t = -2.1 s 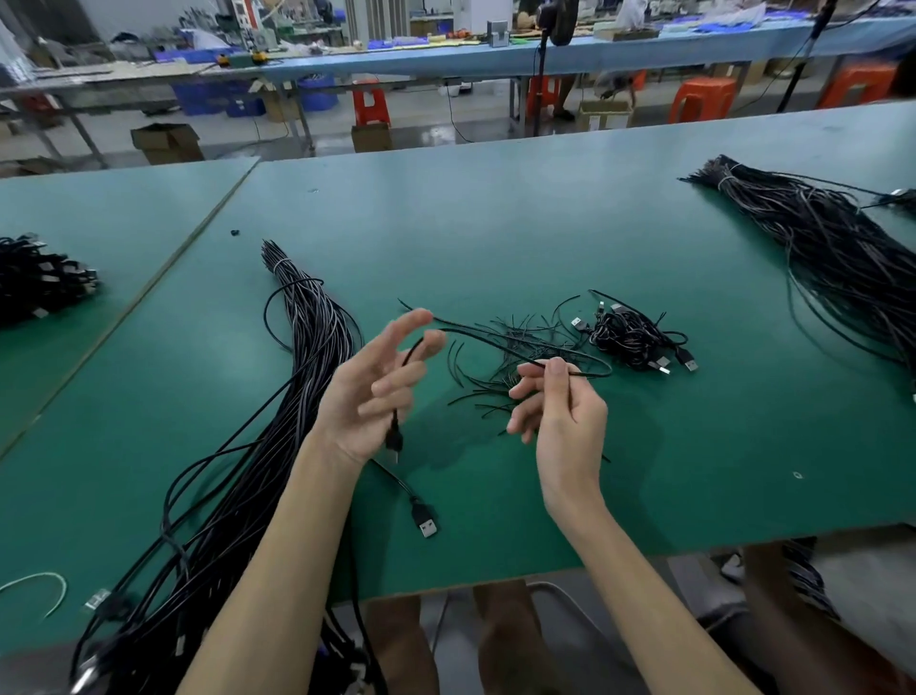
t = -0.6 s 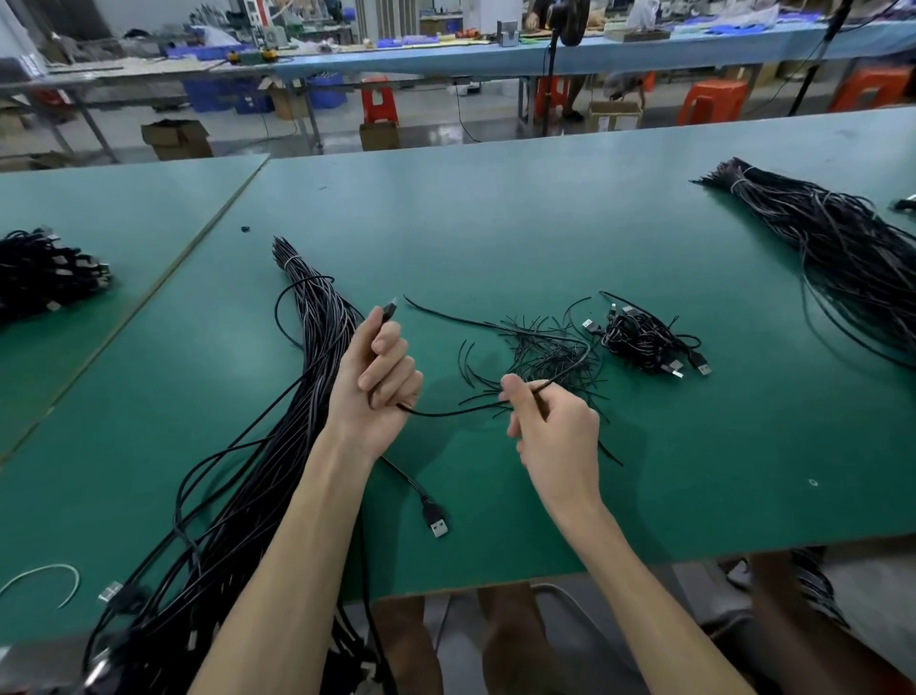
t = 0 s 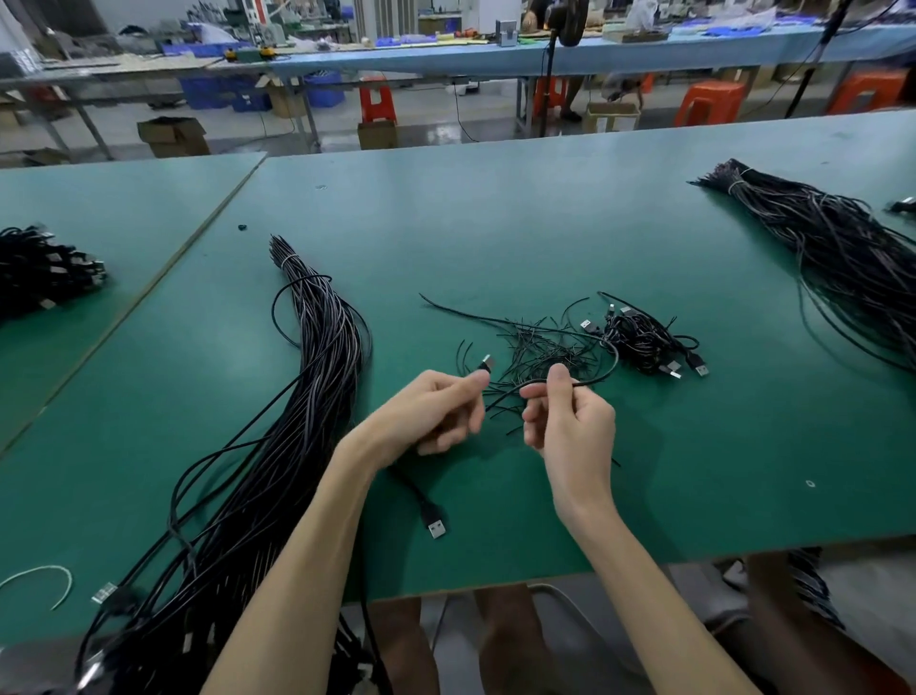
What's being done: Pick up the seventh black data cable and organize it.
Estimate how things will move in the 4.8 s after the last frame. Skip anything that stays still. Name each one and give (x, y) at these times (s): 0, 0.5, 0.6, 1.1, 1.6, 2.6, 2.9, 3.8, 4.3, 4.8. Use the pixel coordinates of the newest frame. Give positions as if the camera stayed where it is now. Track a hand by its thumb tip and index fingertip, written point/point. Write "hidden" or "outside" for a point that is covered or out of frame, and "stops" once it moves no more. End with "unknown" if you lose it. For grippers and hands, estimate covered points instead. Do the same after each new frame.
black USB data cable: (544, 383) (545, 402) (538, 409) (526, 421) (494, 401) (467, 406) (471, 393) (503, 381) (468, 386) (450, 388)
left hand: (489, 367)/(474, 424) (481, 357)/(506, 368) (478, 351)/(509, 371) (466, 347)/(498, 354) (444, 336)/(449, 356) (439, 329)/(444, 351) (416, 315)/(432, 337) (480, 367)/(494, 401) (452, 338)/(485, 345) (427, 333)/(462, 340)
right hand: (560, 366)/(522, 400) (509, 383)/(488, 417) (493, 392)/(477, 425) (481, 394)/(470, 436) (481, 387)/(471, 428) (489, 383)/(485, 415) (500, 381)/(487, 411) (531, 364)/(499, 377) (487, 398)/(470, 380) (484, 404)/(462, 389)

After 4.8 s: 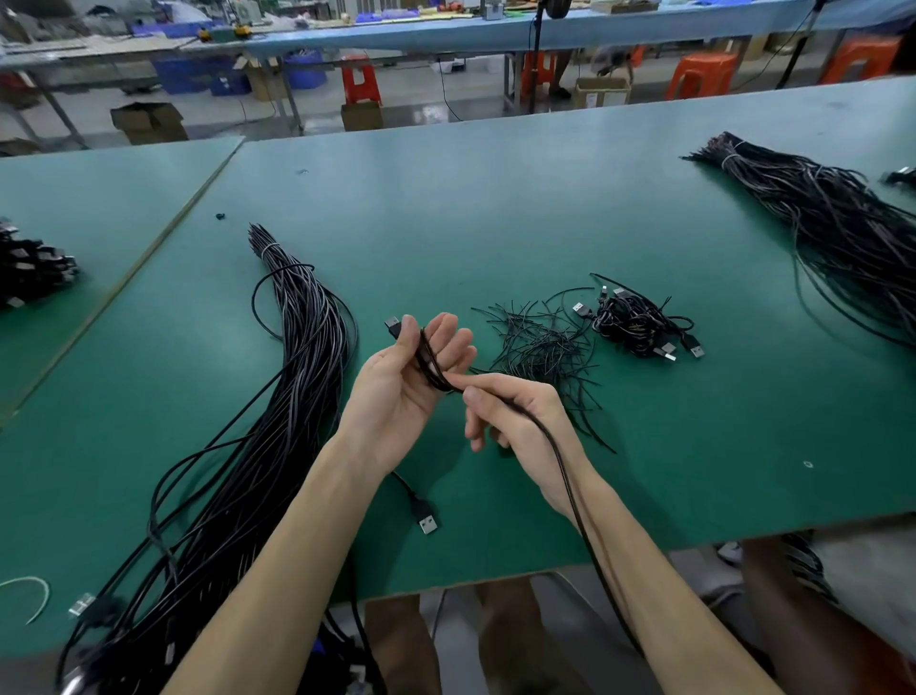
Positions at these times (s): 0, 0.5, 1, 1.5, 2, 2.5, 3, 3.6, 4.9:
black USB data cable: (438, 377) (450, 387) (447, 390) (410, 351) (426, 371) (430, 371) (466, 391) (478, 368) (425, 363)
left hand: (412, 321)/(449, 327) (457, 324)/(499, 346) (455, 333)/(491, 354) (375, 308)/(395, 311) (395, 309)/(418, 318) (403, 322)/(398, 327) (469, 349)/(463, 392) (483, 357)/(494, 384) (392, 317)/(394, 325)
right hand: (474, 393)/(450, 378) (473, 393)/(453, 386) (473, 392)/(449, 386) (480, 374)/(458, 365) (454, 392)/(448, 395) (467, 383)/(470, 426) (507, 357)/(502, 405) (499, 360)/(483, 390) (455, 400)/(446, 422)

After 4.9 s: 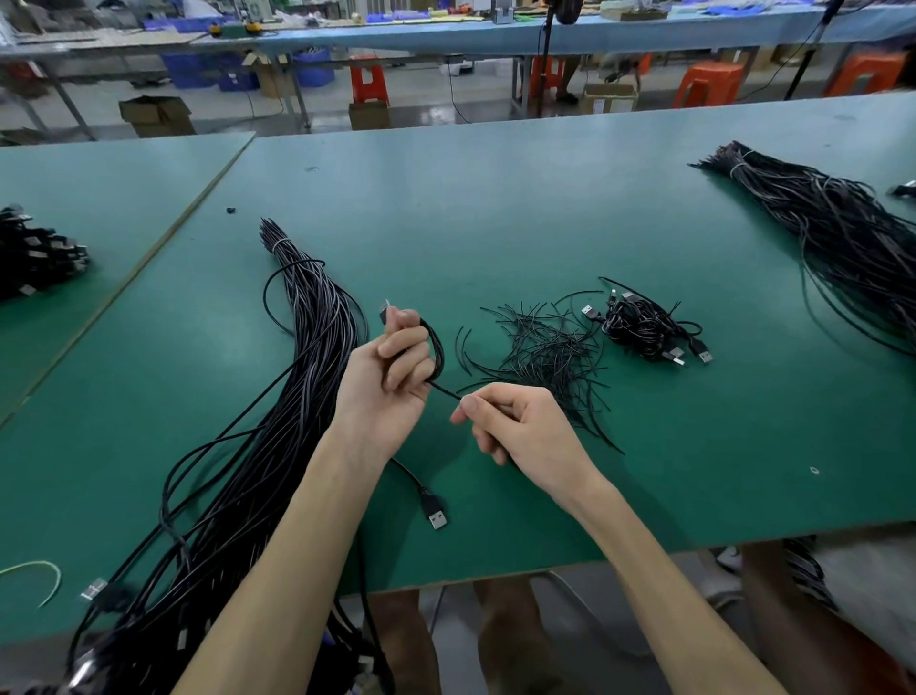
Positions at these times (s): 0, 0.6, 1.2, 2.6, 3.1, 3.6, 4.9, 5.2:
black USB data cable: (437, 361) (478, 382) (463, 403) (466, 397) (483, 388) (491, 386) (493, 427) (497, 420)
left hand: (405, 315)/(408, 322) (475, 345)/(472, 384) (482, 362)/(502, 398) (480, 364)/(493, 386) (479, 374)/(483, 393) (494, 383)/(501, 401) (487, 416)/(494, 428) (489, 374)/(506, 414)
right hand: (465, 399)/(456, 420) (506, 365)/(503, 391) (517, 362)/(516, 387) (498, 378)/(478, 364) (507, 378)/(498, 357) (509, 365)/(505, 382) (485, 394)/(494, 388) (495, 385)/(511, 393)

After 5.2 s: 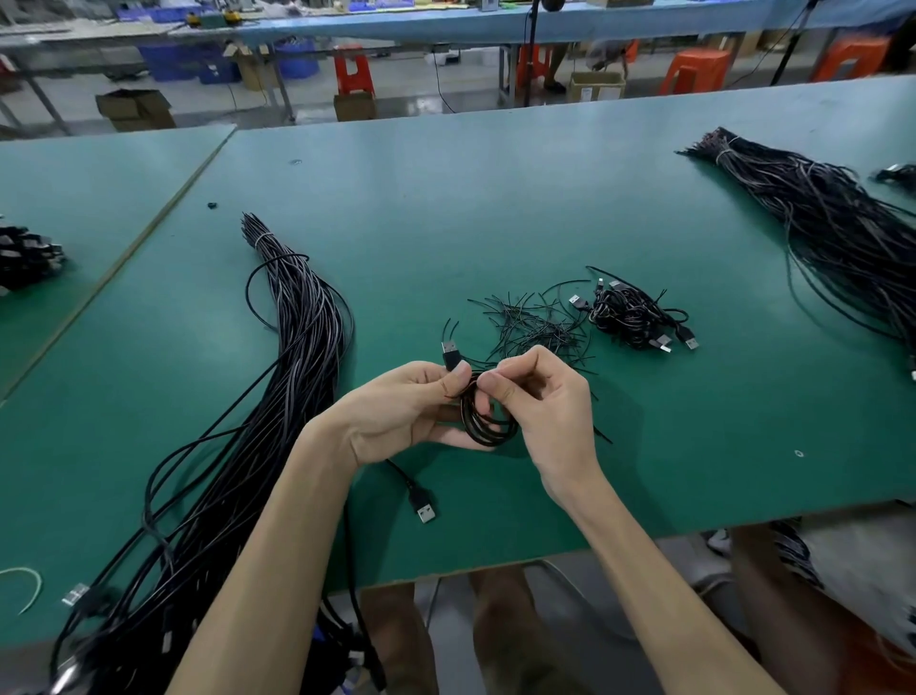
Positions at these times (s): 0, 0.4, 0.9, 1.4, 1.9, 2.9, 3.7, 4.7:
black USB data cable: (484, 411) (485, 414) (472, 377) (470, 372) (474, 374) (467, 363) (462, 367) (466, 373)
left hand: (475, 366)/(493, 405) (480, 379)/(485, 407) (461, 344)/(469, 375) (461, 357)/(468, 372) (463, 359)/(473, 372) (465, 353)/(471, 355) (457, 353)/(467, 348) (456, 361)/(474, 356)
right hand: (481, 377)/(498, 384) (482, 365)/(487, 371) (479, 381)/(475, 340) (486, 380)/(478, 338) (444, 411)/(471, 341) (477, 380)/(484, 386) (472, 386)/(485, 395) (498, 353)/(487, 385)

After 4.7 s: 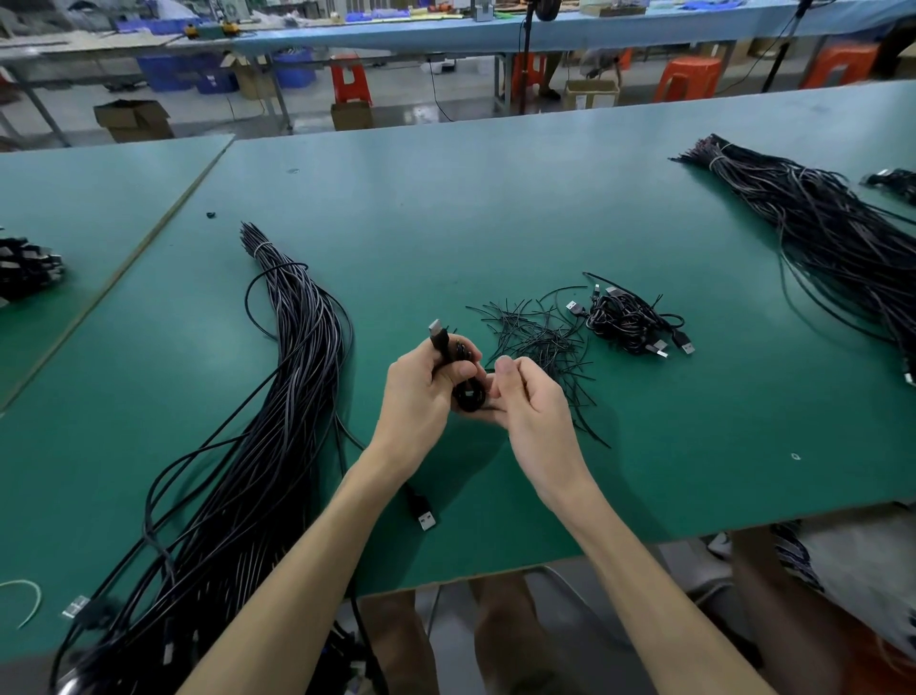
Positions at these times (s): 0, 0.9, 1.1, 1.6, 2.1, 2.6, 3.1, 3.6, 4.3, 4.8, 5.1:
black USB data cable: (465, 381) (463, 364) (464, 367) (467, 374) (464, 365) (464, 360) (463, 366) (469, 366) (436, 358) (423, 358) (426, 360)
left hand: (455, 369)/(473, 364) (460, 377)/(477, 368) (463, 384)/(479, 368) (464, 376)/(468, 366) (472, 373)/(475, 366) (467, 369)/(487, 356) (464, 363)/(482, 356) (467, 358)/(500, 341) (432, 345)/(440, 338) (419, 343)/(427, 337) (422, 347)/(430, 341)
right hand: (497, 360)/(486, 393) (469, 394)/(484, 406) (470, 394)/(483, 402) (461, 397)/(483, 392) (473, 392)/(487, 408) (471, 393)/(473, 402) (476, 390)/(456, 396) (483, 392)/(458, 378) (472, 388)/(477, 379) (513, 376)/(528, 367) (520, 367)/(526, 371)

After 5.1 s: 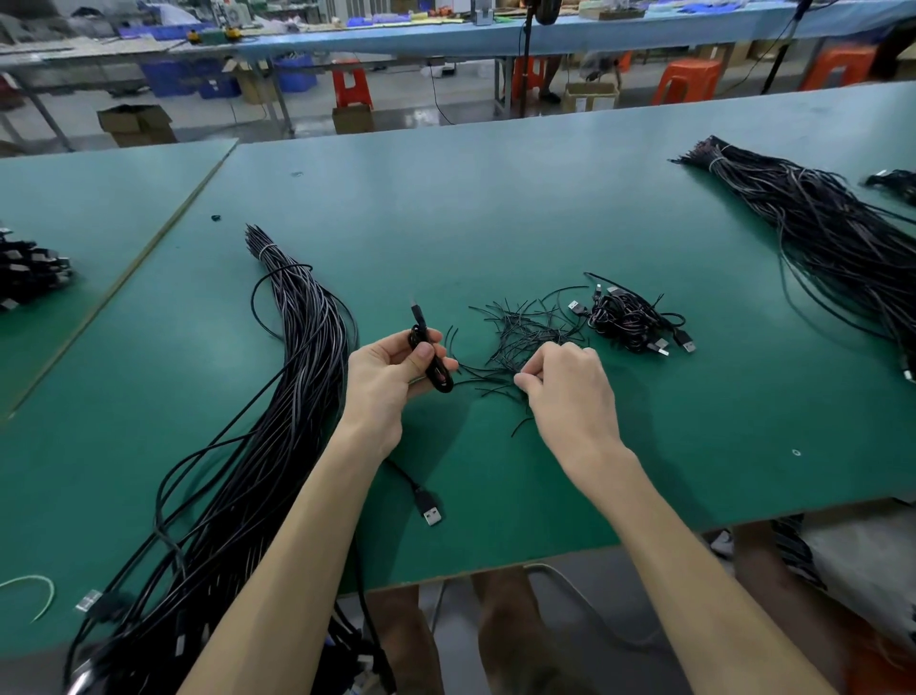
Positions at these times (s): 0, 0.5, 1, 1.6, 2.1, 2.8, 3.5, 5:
black USB data cable: (432, 361) (437, 363) (442, 362) (439, 343) (449, 353) stops
thin black twist tie: (514, 378) (525, 345) (455, 359) (443, 347) (440, 343) (445, 345) (458, 353) (442, 347)
left hand: (429, 348)/(436, 343) (435, 350)/(443, 344) (440, 350)/(446, 343) (452, 343)/(452, 341) (448, 346)/(455, 343) (444, 338)/(453, 339) (456, 363)/(464, 352) (438, 336)/(457, 336)
right hand: (524, 367)/(530, 371) (536, 337)/(537, 341) (467, 360)/(467, 375) (446, 356)/(449, 363) (432, 349)/(450, 357) (450, 356)/(447, 351) (476, 357)/(467, 361) (445, 363)/(445, 363)

